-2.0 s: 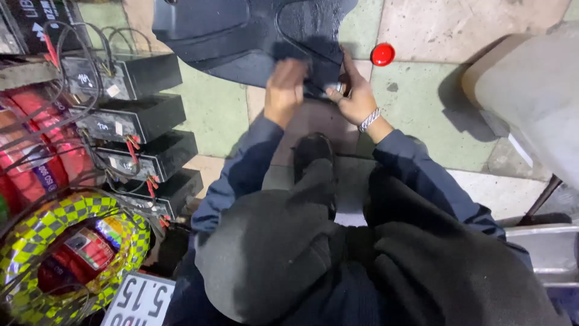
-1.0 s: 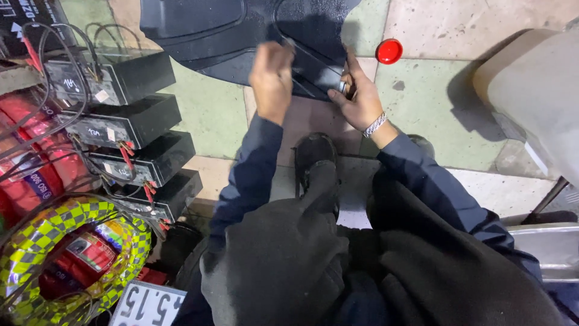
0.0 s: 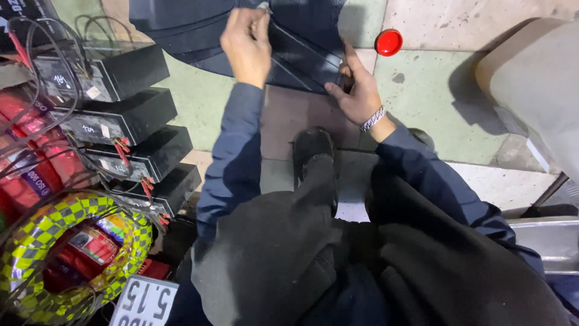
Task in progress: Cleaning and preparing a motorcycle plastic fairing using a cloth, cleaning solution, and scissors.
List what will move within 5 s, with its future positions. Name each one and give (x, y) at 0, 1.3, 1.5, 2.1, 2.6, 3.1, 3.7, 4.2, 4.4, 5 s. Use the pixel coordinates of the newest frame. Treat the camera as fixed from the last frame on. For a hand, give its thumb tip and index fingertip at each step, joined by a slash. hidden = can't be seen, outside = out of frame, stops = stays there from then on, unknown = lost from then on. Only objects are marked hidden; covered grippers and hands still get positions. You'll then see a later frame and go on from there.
small dirty grey rag: (263, 9) (325, 69) (327, 64) (317, 84) (301, 72) (300, 48) (333, 13) outside (336, 1) outside
left hand: (263, 14)/(264, 23) (321, 77)/(319, 79) (328, 72)/(324, 77) (319, 90)/(317, 92) (302, 79)/(304, 83) (292, 61)/(302, 60) (333, 21)/(330, 25) outside (333, 13)/(341, 5) (329, 6)/(338, 10)
right hand: (328, 85)/(346, 39) (335, 81)/(338, 49) (334, 80)/(338, 48) (333, 81)/(340, 48) (333, 81)/(340, 47) (335, 81)/(343, 45) (336, 82)/(343, 46) (335, 82)/(341, 46) (335, 83)/(341, 47) (335, 84)/(339, 53)

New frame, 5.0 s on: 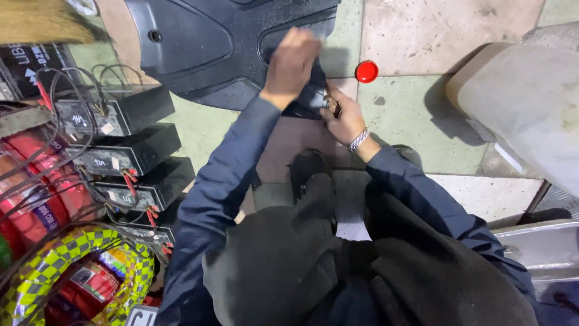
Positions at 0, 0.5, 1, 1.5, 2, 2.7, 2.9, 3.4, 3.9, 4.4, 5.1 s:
red plastic cap: (366, 72) (366, 72) (366, 72) (366, 72) (366, 72) (366, 72) (366, 72) (366, 72) (366, 72) (366, 72) (361, 60)
small dirty grey rag: (317, 40) (290, 59) (294, 61) (300, 51) (310, 34) (295, 23) (303, 52) (293, 71) (302, 59) (316, 55) (257, 69)
left hand: (311, 45)/(320, 48) (288, 44)/(277, 42) (291, 77)/(297, 66) (316, 88)/(313, 60) (329, 79)/(320, 44) (312, 68)/(297, 34) (315, 93)/(310, 66) (287, 92)/(292, 84) (295, 61)/(294, 54) (318, 59)/(318, 50) (245, 74)/(245, 65)
right hand: (324, 110)/(325, 83) (323, 110)/(326, 80) (323, 111)/(324, 79) (318, 114)/(323, 84) (324, 111)/(321, 95) (319, 115)/(321, 88) (321, 111)/(324, 86) (318, 112)/(323, 89) (319, 113)/(321, 90) (320, 116)/(322, 94) (347, 70)/(363, 44)

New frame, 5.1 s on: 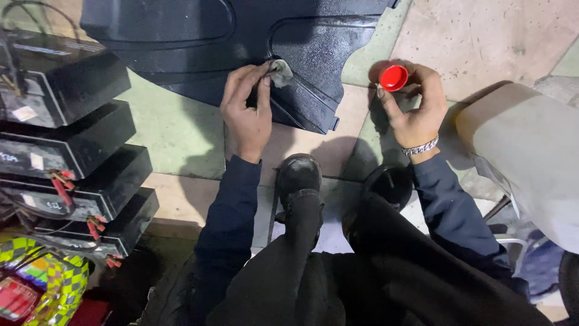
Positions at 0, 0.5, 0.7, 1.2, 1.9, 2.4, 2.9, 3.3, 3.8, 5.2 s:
red plastic cap: (393, 78) (379, 52) (365, 47) (357, 43) (414, 53) (424, 61) stops
small dirty grey rag: (280, 72) (289, 75) (294, 78) (299, 79) (306, 65) (316, 31) (342, 45) (311, 35) (420, 194) (480, 259)
left hand: (262, 75)/(265, 64) (262, 79)/(266, 68) (261, 80)/(265, 70) (261, 84)/(261, 73) (276, 71)/(278, 60) (310, 35)/(321, 32) (343, 60)/(352, 46) (318, 47)/(329, 41) (466, 234)/(473, 238) outside
right hand: (378, 89)/(408, 66) (373, 60)/(385, 40) (360, 62)/(361, 37) (352, 51)/(340, 21) (395, 67)/(418, 43) (329, 107)/(338, 93) (327, 108)/(337, 92) (325, 106)/(340, 110) (420, 230)/(426, 222) unknown

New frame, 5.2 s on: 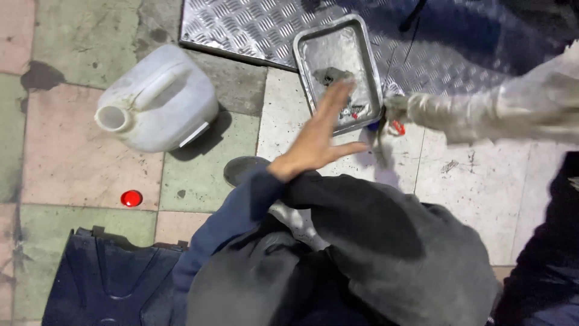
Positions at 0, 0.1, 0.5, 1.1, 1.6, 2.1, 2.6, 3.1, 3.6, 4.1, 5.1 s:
large stained white cloth: hidden hidden (285, 101) (91, 322) (140, 279) (200, 214) (216, 189) (206, 195) (183, 192) (183, 202) (181, 188)
red and yellow scissors: (396, 127) (396, 127) (396, 127) (396, 127) (396, 127) (396, 127) (391, 128) (299, 149) (172, 228) (168, 239) (203, 215)
left hand: (372, 149)/(355, 82) (391, 155)/(409, 89) (241, 175)/(237, 149) (197, 288)/(133, 246) outside/(43, 320) (220, 195)/(220, 190) (208, 169)/(206, 170) (185, 198)/(181, 185) (160, 221)/(156, 217) (177, 229)/(175, 223) (148, 273)/(131, 270)

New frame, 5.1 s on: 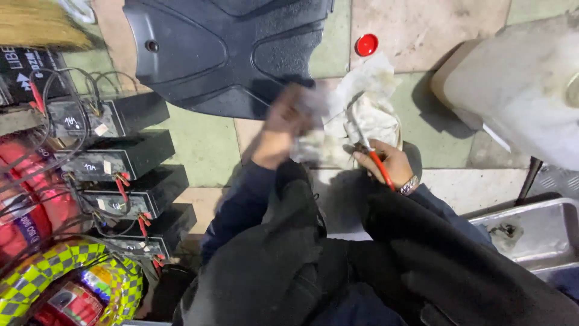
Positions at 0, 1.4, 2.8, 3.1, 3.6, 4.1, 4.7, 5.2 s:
red and yellow scissors: (368, 150) (375, 112) stops
small white cloth piece: (310, 104) (289, 66) (287, 45) (308, 21) (321, 26) (324, 38) (283, 55) (277, 12)
left hand: (316, 120)/(315, 100) (251, 70)/(224, 40) (249, 68)/(227, 44) stops
right hand: (360, 157)/(368, 143) (284, 84)/(287, 43) (269, 67)/(287, 29) (287, 39)/(314, 8) (295, 52)/(323, 18) (294, 81)/(312, 49) (276, 89)/(278, 56) (267, 50)/(273, 12)

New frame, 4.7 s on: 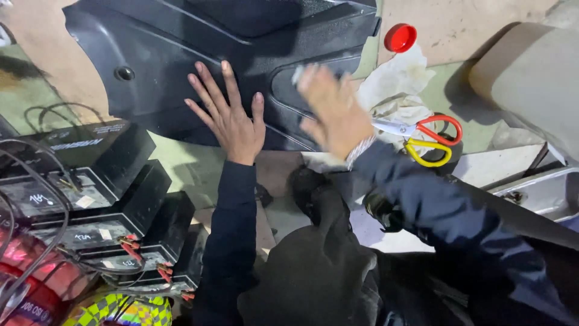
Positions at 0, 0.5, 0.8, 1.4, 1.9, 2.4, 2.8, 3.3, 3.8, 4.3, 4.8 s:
small white cloth piece: (308, 78) (297, 22) (262, 32) (356, 36) (356, 56) (383, 8) (364, 37) (364, 70) (357, 38) (358, 41) (383, 24)
right hand: (302, 121)/(301, 80) (286, 74)/(291, 23) (258, 87)/(264, 32) (308, 81)/(331, 37) (306, 89)/(333, 48) (313, 66)/(348, 26) (299, 90)/(334, 52) (348, 104)/(355, 91) (316, 69)/(351, 27) (312, 74)/(347, 31) (333, 64)/(375, 18)

